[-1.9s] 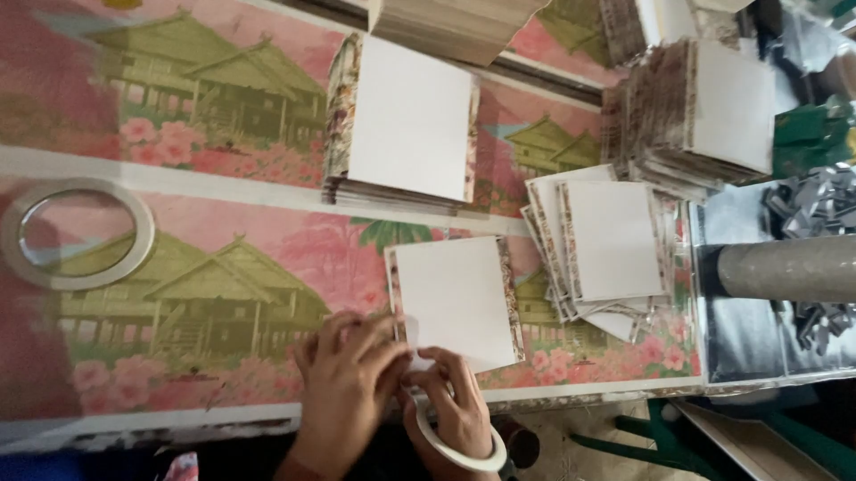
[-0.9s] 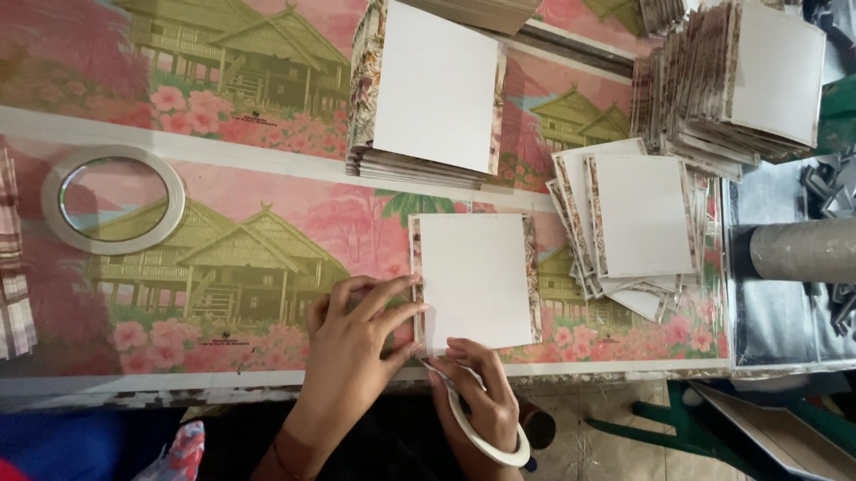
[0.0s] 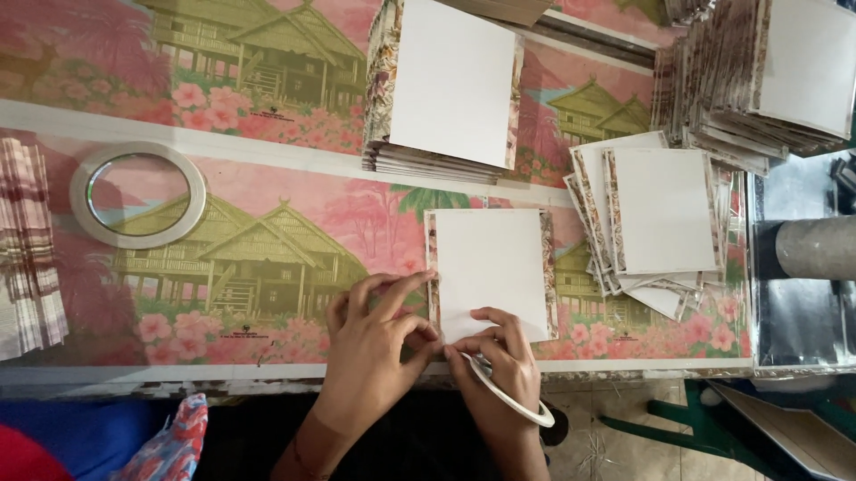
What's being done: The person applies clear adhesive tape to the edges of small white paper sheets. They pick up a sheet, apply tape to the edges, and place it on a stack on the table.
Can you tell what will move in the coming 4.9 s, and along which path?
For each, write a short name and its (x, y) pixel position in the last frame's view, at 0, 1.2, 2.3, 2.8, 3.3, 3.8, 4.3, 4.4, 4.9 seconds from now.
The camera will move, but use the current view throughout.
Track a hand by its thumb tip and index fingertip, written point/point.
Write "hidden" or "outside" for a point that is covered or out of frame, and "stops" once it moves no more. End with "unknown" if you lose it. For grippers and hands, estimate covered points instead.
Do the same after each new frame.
white tape roll: (511, 391) (618, 379) (572, 419) (497, 389) (533, 427) (530, 400) (526, 379) (527, 378) (539, 382)
white sheet with floral edges: (491, 275) (495, 277) (516, 287) (513, 274) (509, 273) (507, 275) stops
left hand: (439, 347)/(430, 347) (436, 355)/(424, 338) (424, 316)/(432, 291) (457, 334)/(458, 312) (448, 338)/(453, 307) (448, 346)/(453, 312) (439, 348)/(447, 321) (454, 347)/(448, 321) (446, 349)/(446, 325)
right hand: (450, 349)/(455, 351) (556, 340)/(564, 332) (532, 370)/(536, 373) (465, 336)/(464, 340) (476, 379)/(476, 356) (480, 349)/(479, 352) (466, 342)/(474, 344) (466, 341)/(473, 346) (479, 345)/(479, 344)

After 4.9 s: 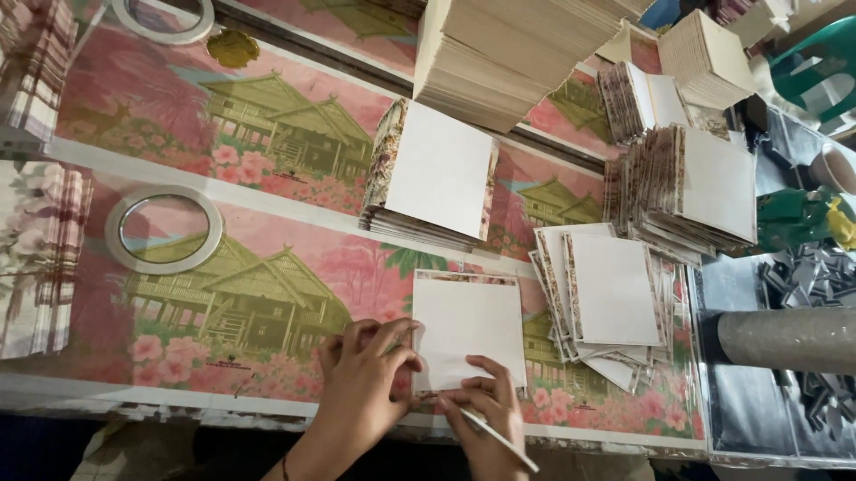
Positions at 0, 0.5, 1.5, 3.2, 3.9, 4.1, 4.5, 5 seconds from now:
white tape roll: (498, 440) (584, 434) (509, 445) (613, 446) (540, 422) (551, 422) (559, 413) (553, 410)
white sheet with floral edges: (468, 335) (470, 336) (447, 329) (597, 356) (631, 294) stops
white sheet with floral edges: (437, 168) (437, 168) (437, 168) (437, 168) (440, 198) (454, 305) (461, 330) (461, 330)
left hand: (412, 402)/(414, 376) (416, 406)/(415, 377) (408, 379)/(399, 345) (427, 311)/(432, 275) (398, 285)/(431, 266) (410, 361)/(433, 344) (427, 393)/(442, 367) (431, 394)/(443, 366)
right hand: (444, 399)/(444, 398) (537, 395)/(537, 393) (481, 406)/(480, 409) (631, 414)/(676, 416) (513, 390)/(542, 371) (521, 382)/(549, 365) (535, 363)/(559, 357) (537, 366)/(559, 360)

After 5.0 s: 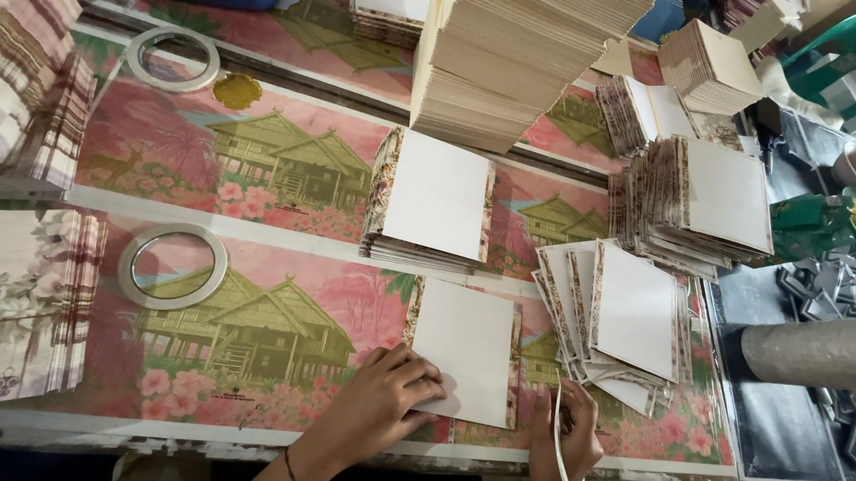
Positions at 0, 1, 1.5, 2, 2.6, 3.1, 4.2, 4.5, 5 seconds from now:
white tape roll: (560, 434) (556, 432) (557, 439) (562, 454) (564, 453) (556, 442) (545, 480) outside outside
white sheet with floral edges: (461, 351) (461, 351) (461, 351) (461, 351) (461, 351) (461, 351) (461, 351) (461, 351) (445, 362)
left hand: (433, 420)/(443, 390) (430, 420)/(442, 392) (428, 419)/(443, 393) (428, 419)/(440, 392) (431, 421)/(440, 393) (435, 420)/(444, 395) (375, 393)/(377, 374) (373, 403)/(374, 385) (370, 418)/(382, 390)
right hand: (542, 387)/(565, 381) (544, 389)/(560, 385) (544, 393)/(562, 388) (540, 395)/(559, 387) (543, 394)/(561, 388) (542, 396)/(561, 387) (518, 410)/(519, 401) (437, 425)/(436, 426) (387, 432)/(388, 433)

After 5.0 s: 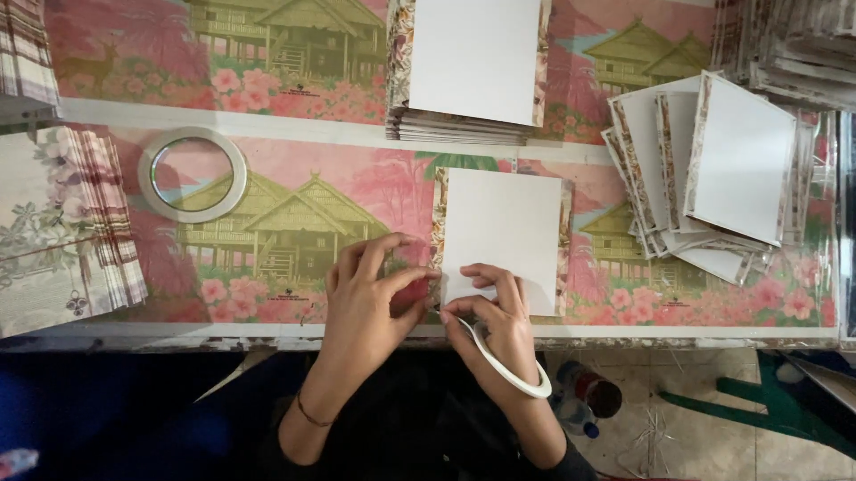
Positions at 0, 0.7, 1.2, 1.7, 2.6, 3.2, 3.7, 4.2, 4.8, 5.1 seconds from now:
white tape roll: (508, 362) (502, 359) (638, 362) (635, 352) (533, 374) (551, 374) (556, 352) (672, 312) (642, 309) (587, 383)
white sheet with floral edges: (502, 242) (499, 235) (513, 234) (529, 232) (531, 234) (513, 224) (516, 220) (536, 223) (531, 225) (507, 264)
left hand: (427, 302)/(436, 275) (430, 299)/(436, 275) (429, 310)/(433, 281) (434, 309)/(437, 282) (471, 303)/(469, 290) (469, 313)/(464, 283) (481, 323)/(465, 287) (488, 311)/(465, 289) (477, 318)/(466, 292) (405, 307)/(393, 279)
right hand: (445, 315)/(446, 316) (441, 307)/(446, 310) (572, 316)/(576, 311) (572, 311)/(578, 311) (478, 336)/(482, 323) (495, 322)/(496, 315) (483, 307)/(497, 313) (596, 272)/(609, 264) (588, 265)/(599, 266) (525, 355)/(533, 355)

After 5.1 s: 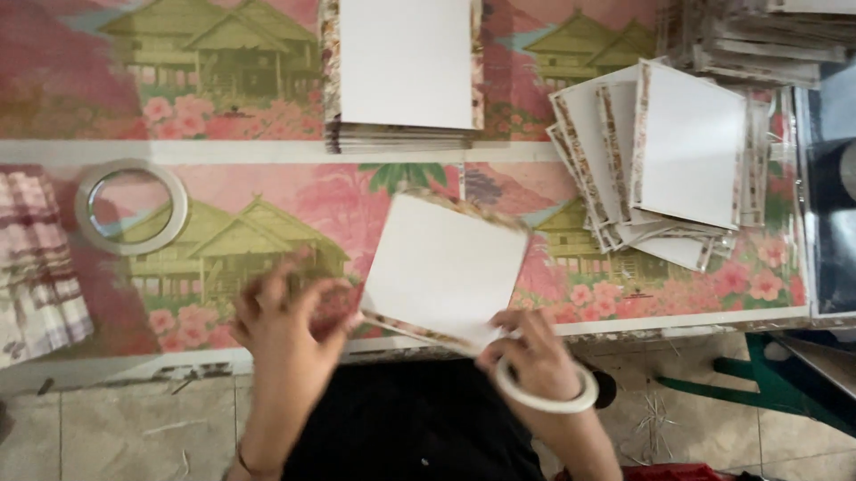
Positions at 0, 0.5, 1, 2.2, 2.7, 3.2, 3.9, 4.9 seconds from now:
white tape roll: (546, 383) (479, 384) (508, 383) (605, 278) (582, 275) (556, 346) (460, 361) (485, 364)
white sheet with floral edges: (444, 273) (425, 246) (423, 245) (426, 245) (426, 244) (434, 255) (454, 255) (458, 251)
left hand: (361, 320)/(346, 292) (405, 322)/(401, 306) (412, 342)/(400, 308) (427, 342)/(407, 318) (428, 350)/(407, 319) (356, 314)/(334, 290) (391, 307)/(387, 295) (400, 324)/(397, 297)
right hand: (484, 359)/(492, 359) (410, 355)/(419, 320) (447, 341)/(450, 343) (533, 251)/(537, 247) (523, 252)/(537, 249) (504, 321)/(504, 322) (408, 334)/(403, 325) (427, 320)/(433, 324)

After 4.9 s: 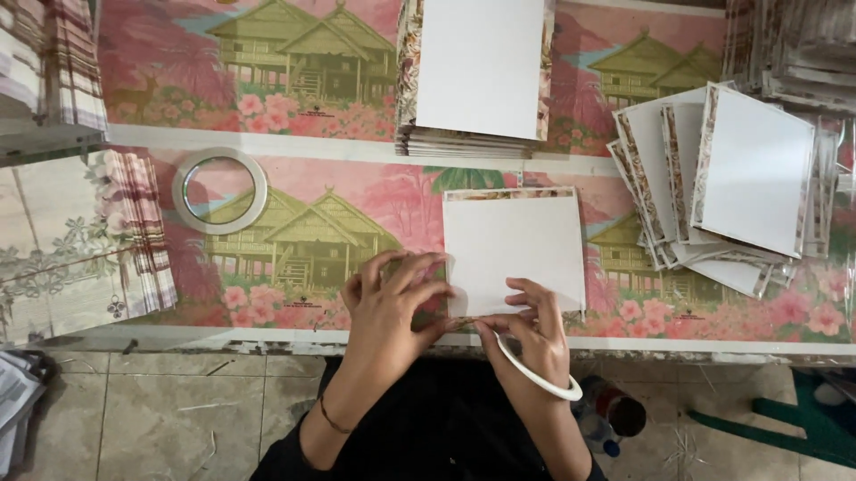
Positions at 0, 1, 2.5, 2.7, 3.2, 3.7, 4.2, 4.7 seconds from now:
white tape roll: (536, 367) (659, 366) (646, 376) (637, 382) (657, 415) (649, 400) outside (719, 333)
white sheet with floral edges: (514, 257) (514, 258) (520, 259) (518, 259) (509, 275) (536, 318) (785, 220) (767, 155)
white sheet with floral edges: (480, 64) (480, 64) (480, 64) (480, 64) (480, 64) (480, 64) (480, 64) (484, 143)
left hand: (451, 322)/(452, 296) (454, 338)/(436, 288) (571, 321)/(582, 282) (571, 320)/(580, 283) (564, 361)/(570, 286) (553, 395)/(580, 397) (507, 200)/(516, 150) (465, 203)/(491, 173)
right hand: (481, 320)/(486, 324) (592, 323)/(601, 319) (602, 323)/(601, 323) (593, 325)/(605, 321) (614, 358)/(629, 353) (589, 357)/(608, 337) (839, 295)/outside (676, 270)/(714, 255)

